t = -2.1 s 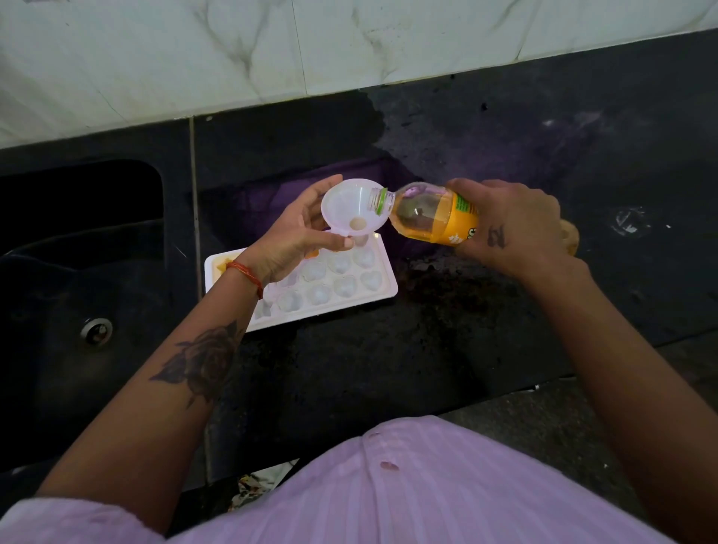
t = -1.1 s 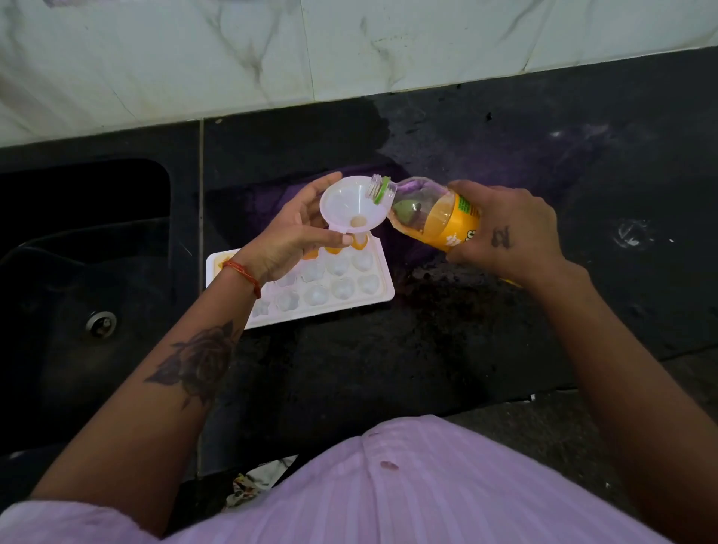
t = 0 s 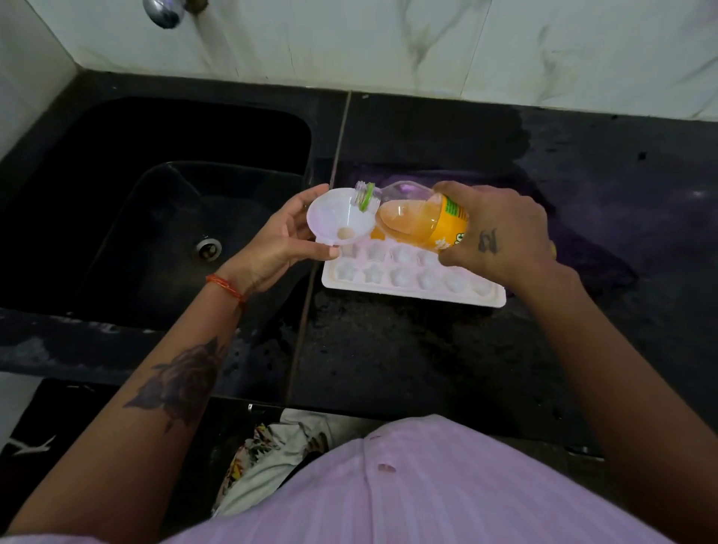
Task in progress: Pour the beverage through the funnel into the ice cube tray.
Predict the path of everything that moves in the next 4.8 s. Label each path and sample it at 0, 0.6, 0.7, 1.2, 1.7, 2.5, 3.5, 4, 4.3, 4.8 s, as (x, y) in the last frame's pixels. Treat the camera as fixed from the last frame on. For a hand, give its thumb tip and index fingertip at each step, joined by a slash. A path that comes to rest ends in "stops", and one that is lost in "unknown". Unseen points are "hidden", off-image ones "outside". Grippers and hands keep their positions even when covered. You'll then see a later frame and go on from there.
white plastic funnel: (341, 215) (345, 219) (346, 219) (346, 212) (375, 220) (378, 222) (407, 224) (408, 224) (407, 219) (431, 224)
orange beverage bottle: (448, 223) (456, 227) (457, 226) (458, 228) (492, 241) (495, 238) (522, 252) (522, 249) (522, 248) (549, 256)
left hand: (335, 261)/(335, 195) (339, 264)/(340, 196) (340, 264)/(340, 196) (339, 259)/(339, 189) (368, 265)/(368, 198) (371, 266)/(369, 198) (397, 270)/(401, 203) (398, 267)/(401, 202) (398, 263)/(402, 196) (419, 268)/(425, 201)
right hand: (434, 253)/(434, 185) (448, 247)/(443, 184) (448, 246)/(443, 183) (440, 256)/(448, 186) (477, 269)/(481, 197) (482, 259)/(483, 192) (505, 274)/(512, 207) (505, 265)/(510, 202) (503, 275)/(511, 203) (534, 277)/(545, 206)

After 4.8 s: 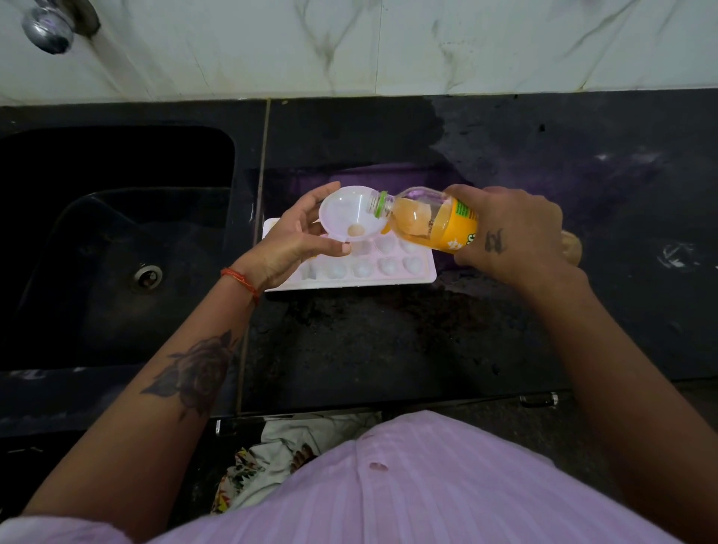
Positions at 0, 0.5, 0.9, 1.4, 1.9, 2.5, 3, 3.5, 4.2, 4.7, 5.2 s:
white plastic funnel: (352, 213) (355, 214) (361, 209) (386, 213) (389, 214) (405, 206) (415, 215) (409, 205) (285, 220) (270, 243) (271, 244)
orange beverage bottle: (460, 225) (462, 226) (466, 228) (493, 233) (497, 233) (508, 233) (525, 235) (515, 233) (407, 228) (380, 235) (384, 233)
left hand: (347, 256)/(345, 192) (349, 256)/(348, 193) (355, 252)/(353, 187) (383, 252)/(380, 191) (387, 252)/(383, 192) (398, 247)/(397, 186) (411, 253)/(409, 192) (402, 245)/(401, 186) (283, 267)/(274, 198) (270, 289)/(261, 221) (270, 288)/(261, 221)
right hand: (450, 247)/(448, 181) (454, 247)/(449, 185) (452, 254)/(459, 184) (484, 253)/(484, 193) (485, 251)/(486, 194) (495, 255)/(503, 189) (514, 251)/(516, 193) (495, 260)/(509, 189) (397, 259)/(393, 183) (374, 259)/(357, 193) (383, 249)/(361, 191)

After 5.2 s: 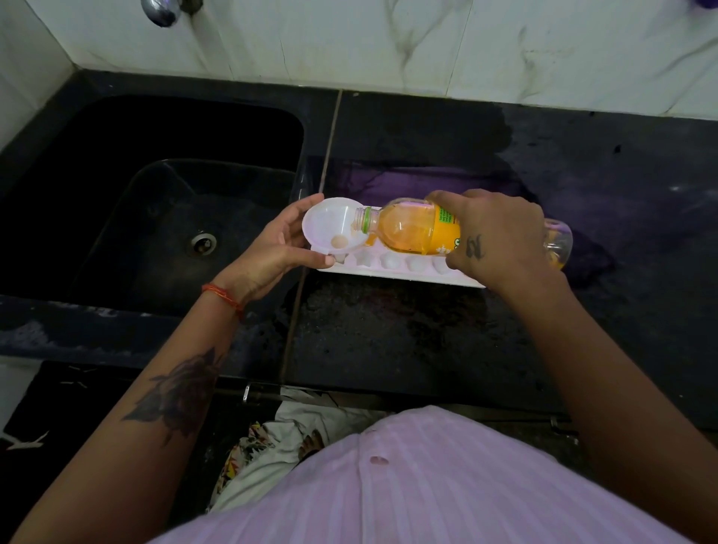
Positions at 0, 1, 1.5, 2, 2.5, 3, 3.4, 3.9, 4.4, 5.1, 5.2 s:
white plastic funnel: (337, 225) (356, 220) (366, 227) (367, 220) (392, 231) (390, 229) (400, 222) (422, 234) (421, 231) (447, 230) (450, 233)
orange beverage bottle: (449, 230) (473, 235) (481, 239) (482, 238) (504, 246) (503, 244) (510, 245) (542, 253) (539, 252) (564, 261) (567, 262)
left hand: (329, 268)/(330, 203) (347, 266)/(348, 198) (359, 270)/(361, 205) (356, 264)/(359, 196) (380, 276)/(387, 209) (377, 270)/(386, 206) (387, 268)/(395, 201) (409, 276)/(419, 212) (408, 272)/(419, 209) (431, 272)/(443, 209) (434, 272)/(446, 210)
right hand: (445, 246)/(432, 186) (462, 259)/(461, 187) (476, 255)/(465, 194) (469, 264)/(471, 191) (495, 261)/(490, 201) (488, 257)/(486, 200) (491, 269)/(499, 196) (530, 268)/(527, 208) (525, 265)/(525, 205) (545, 272)/(553, 210) (549, 273)/(556, 212)

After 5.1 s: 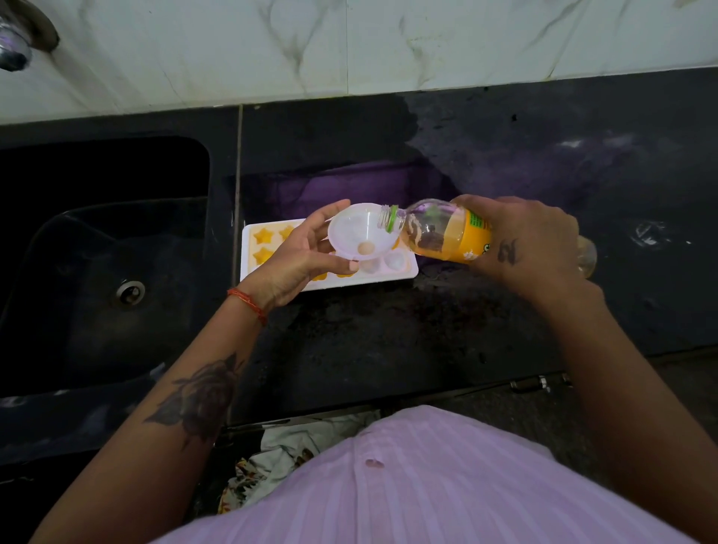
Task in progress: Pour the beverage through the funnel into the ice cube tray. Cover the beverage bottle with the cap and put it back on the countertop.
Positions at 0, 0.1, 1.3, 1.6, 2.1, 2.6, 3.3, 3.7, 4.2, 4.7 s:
white plastic funnel: (362, 231) (365, 233) (390, 230) (399, 233) (401, 233) (400, 220) (294, 147) (272, 157) (306, 171) (281, 157)
orange beverage bottle: (473, 238) (476, 238) (500, 242) (513, 246) (516, 247) (494, 229) (389, 100) (362, 134) stops
green bottle cap: hidden hidden (433, 210) (433, 210) (433, 210) (433, 210) (433, 210) (430, 207) (427, 205) (410, 115)
left hand: (355, 276)/(355, 210) (357, 276)/(359, 211) (378, 274)/(381, 210) (389, 274)/(391, 210) (391, 275)/(392, 211) (388, 261)/(386, 197) (306, 188)/(276, 133) (287, 191)/(267, 127) (310, 207)/(319, 155) (354, 148)/(323, 73)
right hand: (460, 252)/(453, 192) (463, 252)/(456, 193) (481, 256)/(480, 196) (500, 256)/(494, 202) (497, 261)/(497, 203) (475, 259)/(486, 180) (364, 129)/(387, 67) (334, 147)/(367, 101) (429, 204)/(413, 185) (404, 140)/(400, 109)

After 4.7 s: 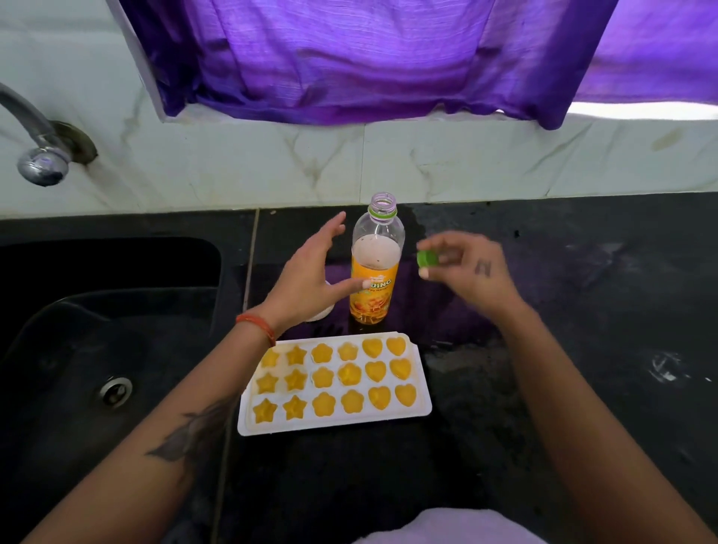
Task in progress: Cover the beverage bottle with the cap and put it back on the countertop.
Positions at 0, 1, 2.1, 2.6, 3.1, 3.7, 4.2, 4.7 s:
green bottle cap: (426, 259) (385, 196) (382, 197) (384, 201) (379, 201) (390, 203) (384, 199) (385, 205)
left hand: (369, 282)/(342, 211) (400, 258)/(376, 205) (399, 259)/(376, 207) (399, 259)/(373, 206) (397, 258)/(371, 205) (400, 264)/(376, 208) (398, 260)/(375, 204) (317, 288)/(309, 237)
right hand: (419, 276)/(415, 247) (364, 212)/(381, 188) (365, 211)/(414, 197) (378, 202)/(384, 190) (371, 205)/(371, 186) (364, 202)/(394, 191) (358, 188)/(401, 204) (347, 300)/(387, 255)

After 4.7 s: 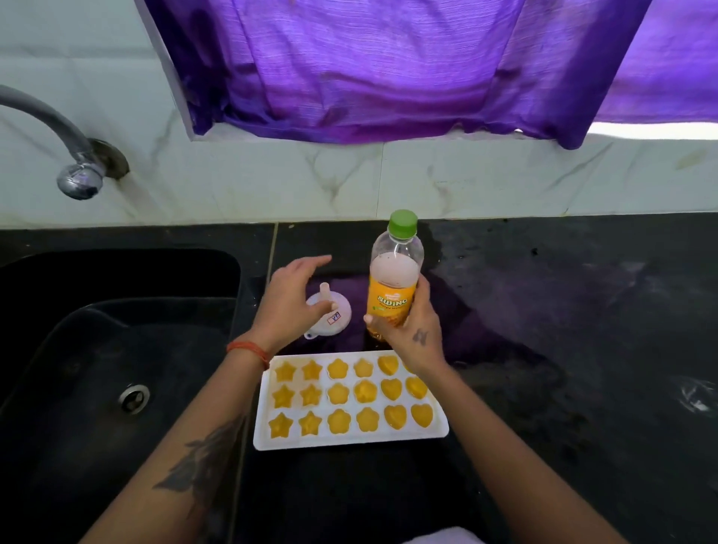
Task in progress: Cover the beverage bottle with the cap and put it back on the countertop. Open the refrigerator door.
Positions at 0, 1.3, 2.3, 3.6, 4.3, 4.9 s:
white plastic funnel: (330, 313) (322, 207) (320, 280) hidden hidden hidden
orange beverage bottle: (394, 283) (383, 206) (383, 206) hidden hidden hidden
green bottle cap: (403, 223) (388, 138) hidden hidden hidden hidden
left hand: (334, 303)/(327, 252) (321, 209)/(320, 211) outside unknown
right hand: (363, 316)/(403, 272) (391, 244)/(420, 221) (226, 462)/(222, 417) unknown

